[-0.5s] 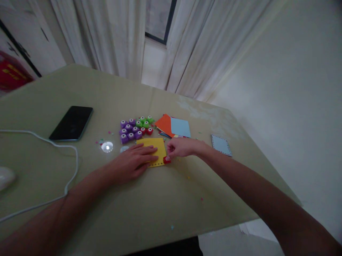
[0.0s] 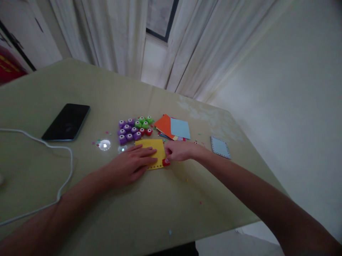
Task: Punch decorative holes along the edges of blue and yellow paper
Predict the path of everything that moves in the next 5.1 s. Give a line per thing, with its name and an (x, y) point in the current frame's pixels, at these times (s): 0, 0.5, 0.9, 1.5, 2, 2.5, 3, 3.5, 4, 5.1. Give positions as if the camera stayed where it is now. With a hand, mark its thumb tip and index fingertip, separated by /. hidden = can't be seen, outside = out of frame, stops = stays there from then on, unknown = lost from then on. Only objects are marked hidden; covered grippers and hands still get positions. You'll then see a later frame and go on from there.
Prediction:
yellow paper square: (150, 154) (150, 154) (150, 154) (152, 162) (152, 159) (150, 156) (151, 156) (151, 156) (152, 159) (152, 159)
red craft punch: (166, 162) (171, 162) (198, 155) (200, 152) stops
red craft punch: (149, 132) (149, 132) (149, 132) (148, 132) (175, 151) (170, 156) (171, 157) (171, 157) (168, 161) (167, 163)
left hand: (145, 166)/(159, 163) (145, 166)/(159, 162) (146, 167)/(159, 163) (150, 175)/(159, 166) (151, 173)/(157, 158) (151, 168)/(157, 155) (151, 169)/(157, 155) (151, 169)/(156, 156) (150, 174)/(159, 156) (150, 173)/(159, 158)
right hand: (166, 164)/(170, 160) (171, 166)/(170, 163) (196, 155)/(196, 155) (148, 136)/(143, 131) (175, 153)/(172, 148) (171, 161)/(171, 156) (172, 162)/(171, 157) (172, 162)/(171, 157) (170, 164)/(167, 159) (169, 165)/(166, 161)

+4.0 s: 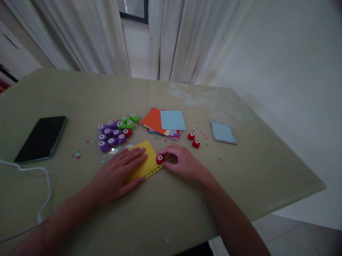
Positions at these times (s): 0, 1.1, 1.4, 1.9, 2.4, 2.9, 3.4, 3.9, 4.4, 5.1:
red craft punch: (160, 159) (159, 162) (159, 162) (159, 162) (159, 162) (159, 161) (159, 162) (158, 163) (188, 142) (188, 142)
right hand: (162, 163)/(158, 158) (160, 165)/(157, 160) (160, 165)/(157, 159) (161, 165)/(157, 160) (156, 161)/(158, 158) (157, 162)/(166, 158) (156, 163)/(167, 161) (152, 166)/(168, 161) (163, 167)/(164, 154) (162, 150)/(161, 145)

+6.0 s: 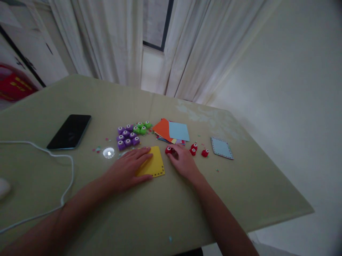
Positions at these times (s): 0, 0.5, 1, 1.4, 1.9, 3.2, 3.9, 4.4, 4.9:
red craft punch: (169, 150) (168, 156) (165, 160) (163, 162) (163, 162) (163, 162) (163, 163) (163, 162) (172, 156)
right hand: (169, 152)/(166, 147) (166, 160)/(166, 155) (166, 164)/(163, 158) (165, 164)/(162, 159) (165, 165)/(162, 159) (158, 164)/(171, 155) (160, 164)/(167, 158) (161, 163)/(165, 160) (171, 161)/(168, 162)

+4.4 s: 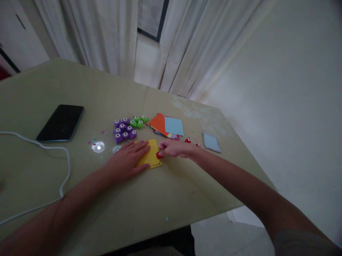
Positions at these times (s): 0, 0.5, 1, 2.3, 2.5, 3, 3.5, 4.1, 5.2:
red craft punch: (159, 155) (169, 150) (185, 142) stops
purple craft punch: (133, 134) (133, 134) (133, 134) (168, 152) (167, 152) (163, 153) (163, 155) (160, 155) (160, 155)
right hand: (158, 155)/(162, 152) (167, 154)/(164, 154) (154, 142)/(149, 139) (168, 154)/(166, 150) (166, 154)/(166, 152) (161, 154)/(162, 153) (161, 157)/(163, 154) (161, 156)/(158, 152) (161, 151)/(160, 151)

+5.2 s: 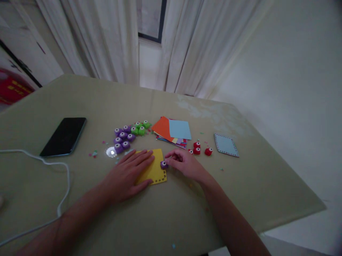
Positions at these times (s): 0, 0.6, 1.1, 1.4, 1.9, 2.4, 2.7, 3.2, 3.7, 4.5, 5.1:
purple craft punch: (164, 164) (164, 165) (163, 165) (166, 165) (183, 156) (194, 155) stops
purple craft punch: (126, 145) (126, 145) (126, 145) (126, 145) (126, 145) (126, 145) (130, 145) (173, 162) (169, 159) (166, 162) (163, 162)
left hand: (150, 179)/(156, 158) (150, 179)/(156, 158) (150, 179)/(156, 158) (150, 178)/(156, 158) (150, 178)/(155, 158) (150, 179)/(154, 161) (148, 182)/(153, 167) (151, 181)/(156, 161) (151, 179)/(153, 157) stops
right hand: (164, 161)/(164, 160) (162, 165)/(169, 163) (161, 166)/(169, 164) (163, 164)/(170, 161) (184, 157)/(186, 156) (145, 152)/(143, 146) (130, 147)/(128, 145) (166, 162)/(173, 159) (169, 164)/(167, 158) (166, 166)/(163, 159) (164, 165)/(161, 159)

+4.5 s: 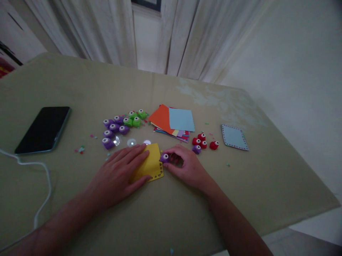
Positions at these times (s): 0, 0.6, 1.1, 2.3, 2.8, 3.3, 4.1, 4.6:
purple craft punch: (165, 158) (161, 158) (161, 158) (163, 157) (161, 158) (162, 157) (166, 158) (193, 152)
right hand: (164, 163)/(162, 155) (162, 162)/(159, 155) (162, 160)/(161, 152) (161, 153)/(166, 154) (155, 160)/(166, 156) (159, 158)/(168, 157) (180, 161)/(173, 149) (187, 154)/(184, 150)

